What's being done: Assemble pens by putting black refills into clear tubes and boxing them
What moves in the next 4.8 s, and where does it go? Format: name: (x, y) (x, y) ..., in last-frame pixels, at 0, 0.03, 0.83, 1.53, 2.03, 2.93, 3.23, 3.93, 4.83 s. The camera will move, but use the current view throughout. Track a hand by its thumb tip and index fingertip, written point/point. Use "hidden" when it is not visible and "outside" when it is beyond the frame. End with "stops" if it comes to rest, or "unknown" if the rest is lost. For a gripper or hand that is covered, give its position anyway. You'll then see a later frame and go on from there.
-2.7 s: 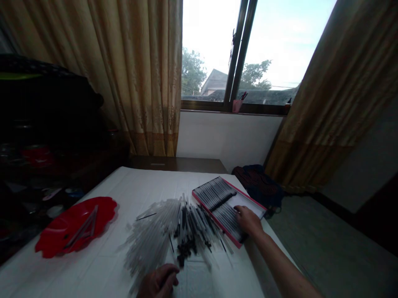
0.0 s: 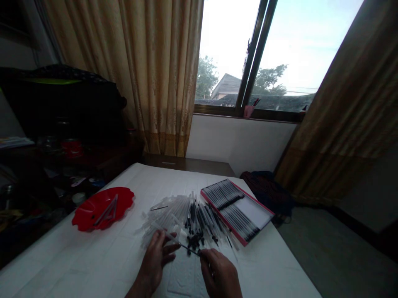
clear pen tube: (167, 235) (167, 235) (172, 244) (185, 242) (187, 244) (188, 245) stops
black pen refill: (190, 250) (190, 250) (178, 246) hidden hidden hidden hidden hidden hidden
left hand: (166, 229)/(167, 232) (166, 229)/(167, 232) (174, 244)/(172, 241) (189, 242)/(184, 239) (190, 241)/(186, 240) (191, 244)/(186, 243) (192, 246)/(187, 245) (192, 244)/(187, 243) (195, 247)/(191, 245)
right hand: (204, 258)/(198, 259) (204, 257)/(198, 259) (194, 256)/(189, 253) (210, 253)/(207, 249) (206, 255)/(204, 251) (207, 258)/(202, 257) (207, 253)/(203, 266) (204, 258)/(204, 258) (208, 255)/(205, 269)

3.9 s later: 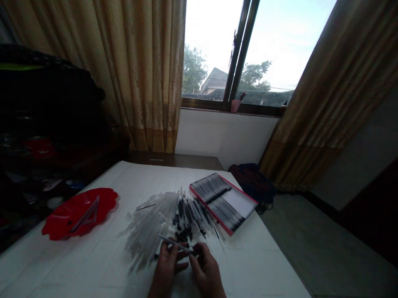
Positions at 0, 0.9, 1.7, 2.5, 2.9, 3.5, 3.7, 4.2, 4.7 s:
clear pen tube: (176, 244) (177, 244) (195, 241) (171, 240) (176, 243) (200, 256) (212, 256) (210, 259) (210, 254)
clear pen cap: hidden hidden (123, 228) (151, 237) (163, 240) (189, 256) hidden hidden hidden
left hand: (178, 241)/(175, 241) (181, 244)/(178, 241) (126, 230)/(128, 226) (155, 239)/(159, 237) (165, 241)/(167, 240) (191, 256)/(194, 255) (205, 257)/(208, 258) (201, 260)/(206, 266) (205, 253)/(205, 254)
right hand: (191, 253)/(191, 253) (195, 249)/(192, 264) (198, 250)/(194, 243) (183, 247)/(176, 241) (188, 250)/(181, 247) (209, 259)/(205, 261) (221, 259)/(221, 266) (218, 262)/(219, 270) (219, 259)/(216, 259)

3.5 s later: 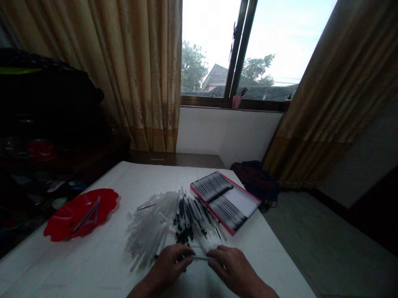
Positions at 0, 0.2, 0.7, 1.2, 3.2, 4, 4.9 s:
clear pen tube: (200, 257) (213, 257) (211, 260) (212, 255) (237, 223) hidden hidden
left hand: (191, 257)/(194, 256) (206, 258)/(209, 259) (203, 261)/(207, 267) (206, 253)/(206, 255) unknown
right hand: (210, 260)/(206, 262) (222, 260)/(223, 267) (219, 263)/(220, 271) (220, 260)/(217, 260) (240, 205)/(235, 203) (223, 205)/(219, 202) (209, 226)/(207, 225)

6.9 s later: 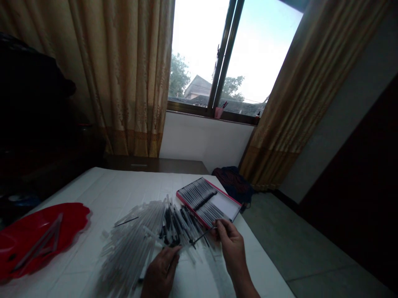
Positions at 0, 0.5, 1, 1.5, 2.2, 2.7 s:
clear pen tube: (177, 249) (179, 248) (181, 246) (178, 246) (183, 250) (185, 252)
black pen refill: (204, 235) (201, 234) (188, 242) (181, 245) (186, 250) (187, 250)
right hand: (217, 221)/(215, 221) (220, 220)/(218, 221) (196, 236)/(192, 235) (198, 246)/(191, 241) (204, 242)/(200, 241) (202, 244)/(200, 242)

